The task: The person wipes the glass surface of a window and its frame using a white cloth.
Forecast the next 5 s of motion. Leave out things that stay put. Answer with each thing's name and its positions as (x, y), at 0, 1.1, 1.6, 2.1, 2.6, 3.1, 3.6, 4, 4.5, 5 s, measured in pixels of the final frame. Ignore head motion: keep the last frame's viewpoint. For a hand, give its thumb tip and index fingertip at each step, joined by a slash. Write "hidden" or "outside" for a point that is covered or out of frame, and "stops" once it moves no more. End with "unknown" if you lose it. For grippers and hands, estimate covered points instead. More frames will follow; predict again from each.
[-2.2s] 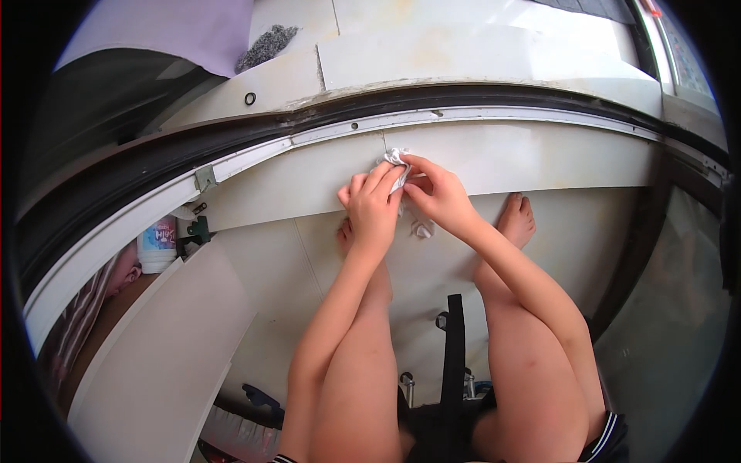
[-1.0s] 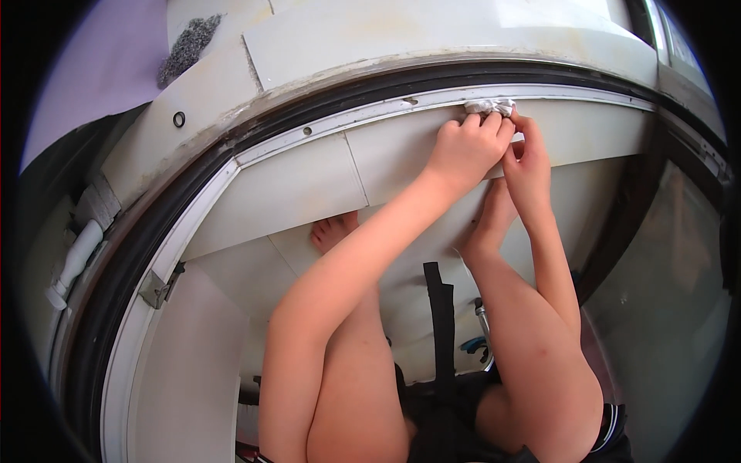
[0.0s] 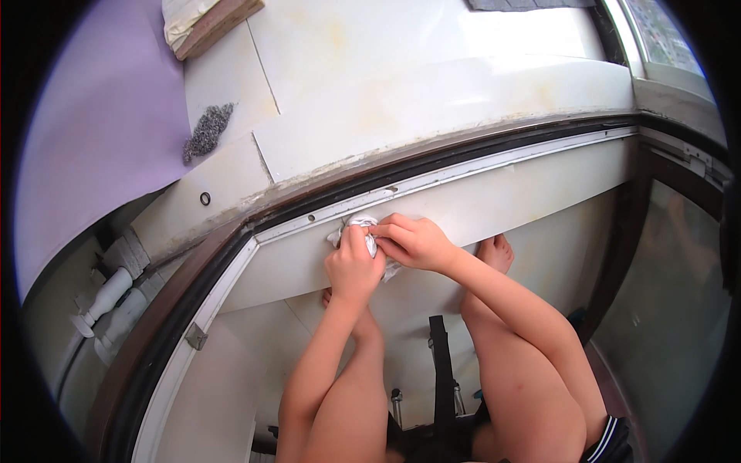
white cloth: (362, 235) (367, 231) (368, 238) (368, 247) (366, 233) (362, 226) (468, 187) (421, 212) (386, 141) (431, 64)
left hand: (376, 240)/(365, 231) (392, 254)/(373, 229) (386, 260)/(378, 235) (381, 262)/(373, 245) (377, 244)/(368, 223) (370, 248)/(364, 230) (459, 210)/(467, 188) (416, 238)/(421, 217) (399, 184)/(401, 152) (374, 174)/(365, 150)
right hand: (381, 244)/(374, 233) (406, 258)/(376, 239) (396, 265)/(377, 230) (388, 268)/(372, 235) (386, 255)/(372, 217) (390, 247)/(378, 224) (468, 216)/(476, 187) (429, 237)/(430, 217) (419, 177)/(415, 158) (436, 98)/(431, 77)

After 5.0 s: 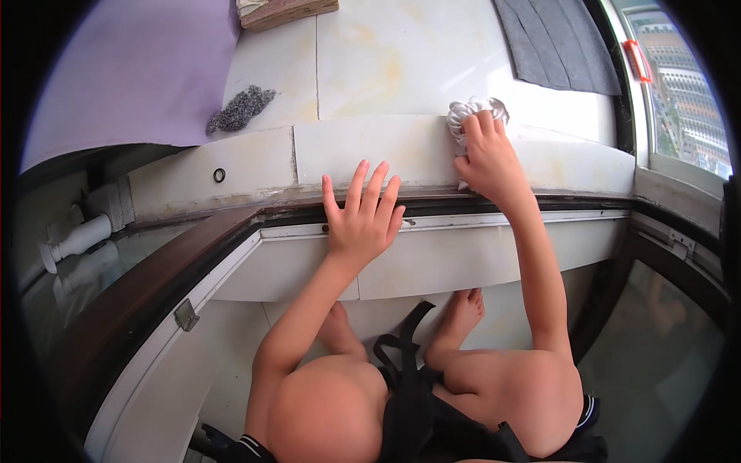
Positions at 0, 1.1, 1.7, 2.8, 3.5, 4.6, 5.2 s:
white cloth: (475, 119) (522, 146) (343, 118) (429, 204) (478, 216) (479, 249) (300, 260)
left hand: (396, 204)/(395, 179) (373, 223)/(357, 192) (381, 223)/(369, 193) (399, 281)/(393, 271) (476, 283)/(496, 265) (410, 264)/(424, 248) (281, 292)/(255, 266)
right hand: (469, 150)/(471, 130) (521, 147)/(521, 127) (290, 166)/(265, 155) (391, 287)/(383, 251) (489, 259)/(508, 233) (505, 258)/(512, 240) (346, 305)/(317, 274)

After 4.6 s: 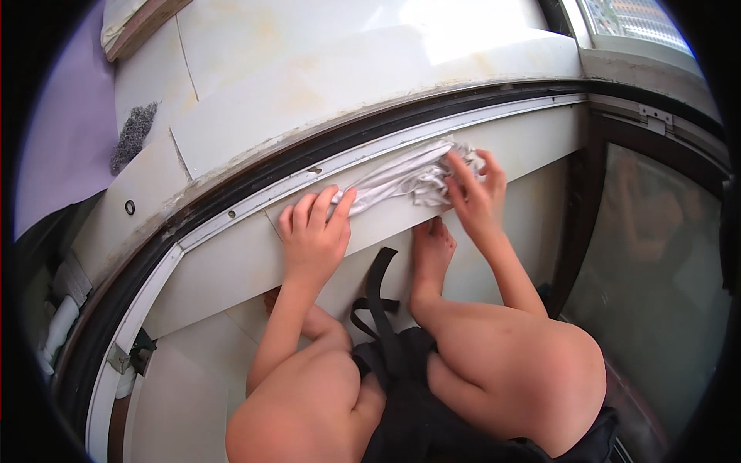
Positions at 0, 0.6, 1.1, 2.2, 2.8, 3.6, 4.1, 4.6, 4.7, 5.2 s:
white cloth: (415, 177) (229, 258) (317, 212) (339, 207) (488, 132) (370, 197) (440, 150) (338, 226) (383, 213) (329, 208)
left hand: (343, 219)/(350, 197) (228, 297)/(195, 281) (332, 240)/(326, 211) (334, 253)/(342, 219) (309, 261)/(290, 234) (271, 258)/(250, 244) (256, 252)/(222, 240) (349, 258)/(343, 226) (376, 251)/(369, 217) (379, 282)/(387, 252)
right hand: (452, 179)/(451, 155) (291, 288)/(246, 267) (351, 247)/(326, 209) (324, 259)/(315, 230) (505, 140)/(508, 121) (412, 190)/(397, 175) (434, 167)/(433, 152) (368, 233)/(347, 220) (391, 229)/(389, 198) (354, 221)/(331, 198)

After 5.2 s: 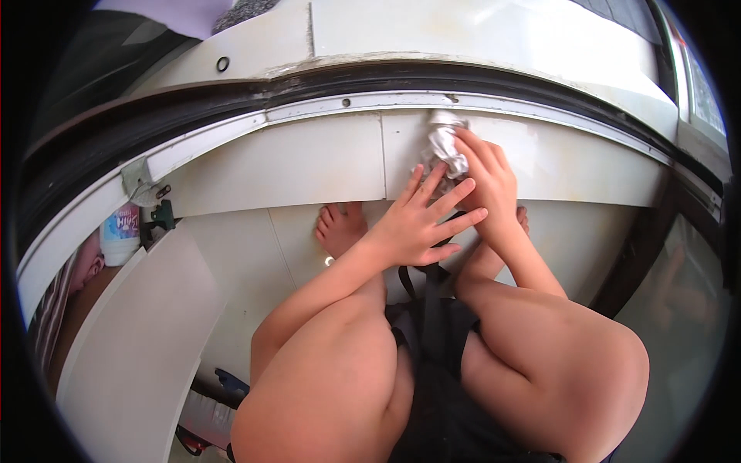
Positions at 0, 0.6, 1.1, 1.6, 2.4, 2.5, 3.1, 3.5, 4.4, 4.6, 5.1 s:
white cloth: (446, 148) (385, 159) (519, 174) (404, 149) (504, 154) (465, 145) (459, 151) (490, 167) (485, 158) (531, 174) (369, 169)
left hand: (456, 245)/(486, 216) (397, 193)/(374, 161) (510, 193)/(522, 165) (425, 191)/(396, 141) (484, 185)/(491, 161) (444, 177)/(452, 158) (442, 179)/(447, 155) (473, 192)/(481, 172) (464, 196)/(475, 168) (503, 197)/(517, 179) (363, 200)/(367, 196)
right hand: (463, 173)/(456, 139) (420, 204)/(376, 166) (531, 192)/(532, 159) (436, 167)/(399, 139) (504, 191)/(503, 162) (478, 184)/(469, 158) (466, 197)/(454, 157) (494, 196)/(486, 165) (479, 193)/(483, 154) (520, 202)/(533, 167) (390, 203)/(370, 174)

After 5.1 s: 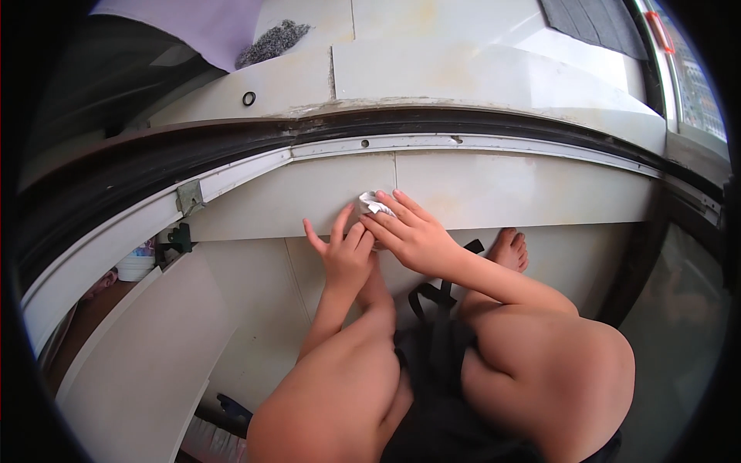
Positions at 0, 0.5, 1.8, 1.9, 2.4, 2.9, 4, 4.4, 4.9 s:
white cloth: (375, 206) (555, 189) (494, 166) (546, 174) (584, 192) (571, 186) (495, 174) (628, 171) (511, 56)
left hand: (370, 235)/(374, 230) (524, 217)/(542, 197) (468, 209)/(490, 174) (510, 210)/(538, 180) (483, 222)/(502, 203) (456, 206)/(481, 196) (452, 198)/(470, 183) (435, 180)/(448, 155) (411, 113)/(400, 89)
right hand: (395, 236)/(377, 210) (554, 214)/(554, 191) (488, 208)/(492, 176) (531, 202)/(543, 176) (586, 195)/(603, 174) (523, 180)/(556, 161) (495, 193)/(497, 177) (635, 170)/(641, 159) (468, 72)/(460, 42)

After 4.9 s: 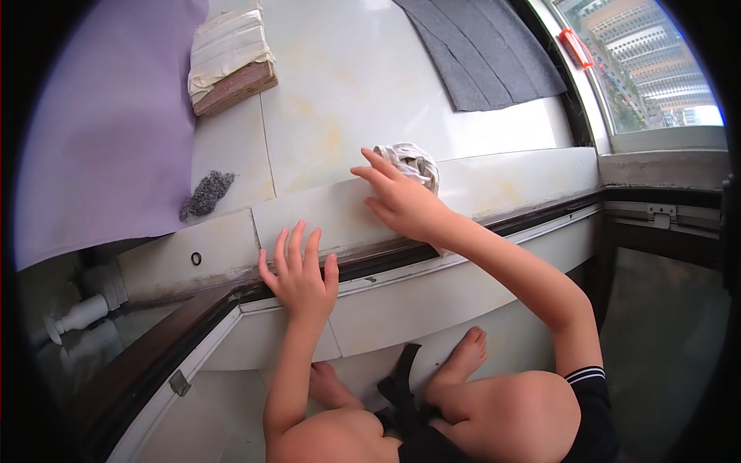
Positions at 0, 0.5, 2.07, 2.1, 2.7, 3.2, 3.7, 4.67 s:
white cloth: (413, 171) (473, 182) (410, 198) (398, 197) (431, 188) (337, 211) (528, 152) (525, 149)
left hand: (329, 254)/(317, 233) (330, 263)/(320, 252) (325, 266)/(327, 258) (323, 267)/(325, 259) (334, 264)/(328, 251) (316, 263)/(310, 254) (318, 261)/(312, 261) (317, 257)/(315, 254)
right hand: (374, 201)/(362, 172) (466, 173)/(479, 144) (441, 207)/(439, 199) (422, 212)/(419, 204) (446, 201)/(431, 177) (350, 241)/(348, 224) (530, 174)/(530, 154) (533, 175)/(533, 163)

